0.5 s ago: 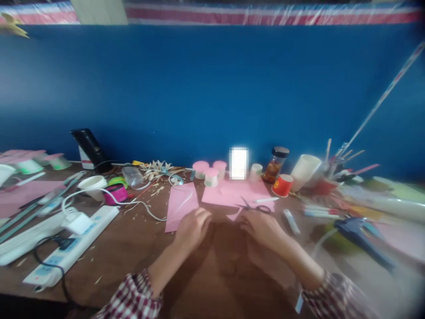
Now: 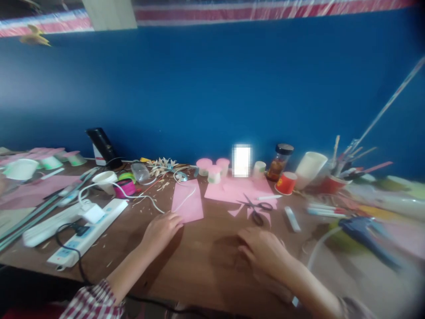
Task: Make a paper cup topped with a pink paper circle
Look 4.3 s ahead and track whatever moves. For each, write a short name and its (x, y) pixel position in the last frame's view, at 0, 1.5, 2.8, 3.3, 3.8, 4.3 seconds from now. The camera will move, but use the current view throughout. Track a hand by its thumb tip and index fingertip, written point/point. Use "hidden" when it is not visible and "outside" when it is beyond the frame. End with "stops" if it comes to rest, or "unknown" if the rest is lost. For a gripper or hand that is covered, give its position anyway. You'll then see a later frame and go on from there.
black-handled scissors: (254, 209) (251, 225) (281, 263) (260, 264) (254, 258) (246, 232)
pink paper sheet with circular cutouts: (239, 194) hidden (241, 201) (240, 206) (245, 198) (230, 190)
right hand: (245, 245)/(243, 244) (271, 230)/(261, 228) (276, 272)/(276, 272) (258, 276)/(259, 274) (259, 271)/(257, 268) (248, 237)/(248, 235)

